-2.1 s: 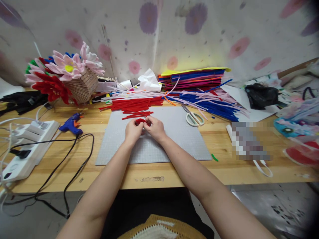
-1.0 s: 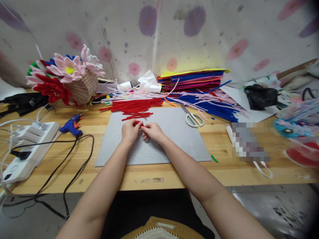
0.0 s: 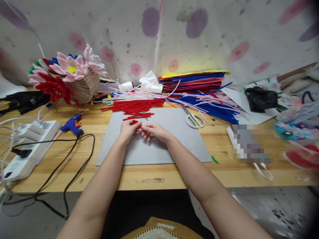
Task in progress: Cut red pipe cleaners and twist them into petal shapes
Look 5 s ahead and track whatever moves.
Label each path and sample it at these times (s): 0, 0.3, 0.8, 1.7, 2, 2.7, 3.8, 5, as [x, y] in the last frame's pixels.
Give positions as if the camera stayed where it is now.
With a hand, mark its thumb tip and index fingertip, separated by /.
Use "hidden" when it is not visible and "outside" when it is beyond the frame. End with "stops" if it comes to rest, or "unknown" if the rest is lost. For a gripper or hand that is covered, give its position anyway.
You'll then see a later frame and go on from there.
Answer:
red pipe cleaner petal: [137, 125] [137, 124] [139, 123] [152, 120] [152, 121] [140, 124] [142, 123] [143, 122]
left hand: [144, 122]/[141, 125] [145, 121]/[141, 126] [145, 118]/[141, 127] [145, 121]/[143, 127] [148, 121]/[145, 127] [136, 118]/[133, 124] [146, 120]/[147, 121] [143, 116]/[147, 118]
right hand: [141, 126]/[141, 132] [140, 127]/[141, 132] [141, 124]/[140, 128] [145, 118]/[148, 121] [144, 117]/[148, 124] [143, 122]/[144, 126] [141, 129]/[142, 131] [142, 127]/[143, 128]

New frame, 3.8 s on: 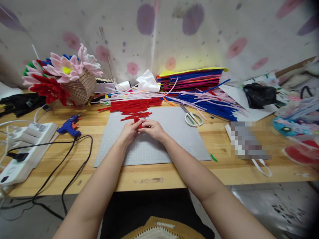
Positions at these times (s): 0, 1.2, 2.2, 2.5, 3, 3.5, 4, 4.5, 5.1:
red pipe cleaner petal: [139, 123] [140, 122] [160, 113] stops
left hand: [144, 120]/[145, 121] [141, 116]/[145, 118] [142, 121]/[138, 116] [137, 120]/[138, 114] [141, 117]/[144, 117] [146, 124]/[149, 125] [142, 119]/[142, 120] [145, 123]/[144, 122] [144, 121]/[141, 122]
right hand: [139, 129]/[140, 131] [140, 127]/[141, 128] [164, 117]/[164, 115] [170, 116]/[169, 113] [163, 116]/[159, 113] [147, 124]/[145, 124] [151, 118]/[153, 119] [146, 127]/[150, 129] [143, 124]/[146, 124]

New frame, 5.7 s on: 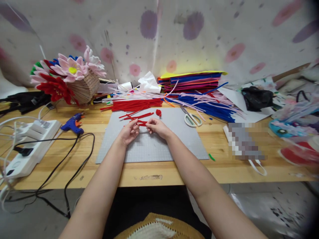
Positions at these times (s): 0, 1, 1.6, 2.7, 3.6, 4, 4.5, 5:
folded red pipe cleaner: [142, 123] [141, 121] [141, 121] [141, 121] [149, 122] [150, 124] [153, 124] [155, 129]
short red pipe cleaner: [133, 126] [133, 126] [133, 126] [133, 126] [133, 126] [133, 126] [133, 126] [141, 124]
left hand: [137, 119]/[137, 124] [143, 121]/[146, 122] [143, 121]/[146, 121] [143, 120]/[144, 123] [149, 124]/[150, 126] [152, 125]/[153, 128] [156, 125]/[156, 129] [137, 126]/[135, 125]
right hand: [145, 125]/[148, 125] [143, 125]/[140, 125] [143, 126]/[144, 128] [142, 126]/[142, 130] [149, 115]/[145, 117] [149, 114]/[149, 116] [150, 115]/[154, 117] [154, 121]/[154, 119]

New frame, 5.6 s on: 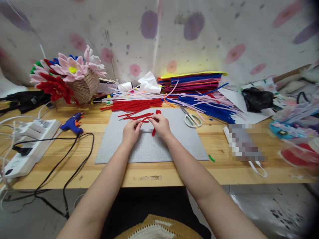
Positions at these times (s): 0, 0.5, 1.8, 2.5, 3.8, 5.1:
folded red pipe cleaner: [154, 131] [154, 130] [150, 124] [151, 124] [152, 132] [154, 131]
short red pipe cleaner: [144, 120] [149, 123] [148, 121] [151, 123] [148, 127] [149, 126]
short red pipe cleaner: [128, 115] [128, 115] [128, 115] [128, 115] hidden [112, 117]
left hand: [142, 123]/[142, 123] [150, 128]/[150, 125] [151, 128]/[153, 126] [153, 129]/[154, 128] [138, 116]/[140, 115] [142, 117]/[142, 110]
right hand: [149, 118]/[149, 120] [148, 118]/[151, 121] [150, 115]/[146, 119] [150, 116]/[150, 119] [150, 119]/[149, 114] [151, 121]/[154, 124]

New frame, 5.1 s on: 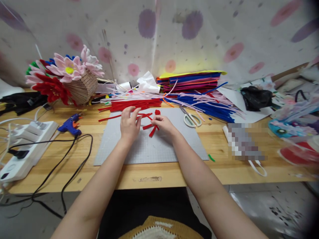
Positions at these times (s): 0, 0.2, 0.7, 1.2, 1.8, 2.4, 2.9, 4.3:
folded red pipe cleaner: [153, 131] [153, 132] [152, 131] [150, 130] [148, 130] [149, 126] [149, 126] [150, 130]
short red pipe cleaner: [145, 116] [147, 120] [146, 118] [147, 119] [146, 121] [148, 122] stops
left hand: [142, 118]/[141, 110] [145, 121]/[146, 118] [147, 123]/[148, 122] [148, 125]/[150, 126] [151, 125]/[151, 128] [150, 127]/[151, 129] [152, 128]/[153, 130] [152, 126]/[151, 128]
right hand: [150, 121]/[153, 124] [149, 122]/[152, 124] [148, 118]/[151, 120] [148, 118]/[151, 120] [145, 120]/[149, 123] [148, 117]/[146, 120] stops

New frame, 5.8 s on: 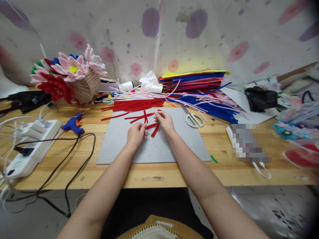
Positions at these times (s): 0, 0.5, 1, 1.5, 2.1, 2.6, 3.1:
short red pipe cleaner: [151, 126] [151, 124] [148, 125] stops
short red pipe cleaner: [146, 118] [141, 122] [143, 121] [136, 122] [138, 116] [131, 116] [137, 117]
left hand: [146, 124]/[146, 129] [141, 125]/[139, 128] [142, 122]/[144, 124] [140, 124]/[139, 124] [143, 121]/[140, 122] [135, 119]/[133, 120] [141, 122]/[138, 122]
right hand: [156, 113]/[155, 114] [156, 124]/[157, 124] [146, 127]/[147, 126] [147, 124]/[147, 123] [146, 124]/[147, 122] [157, 125]/[157, 123] [153, 128]/[152, 122]

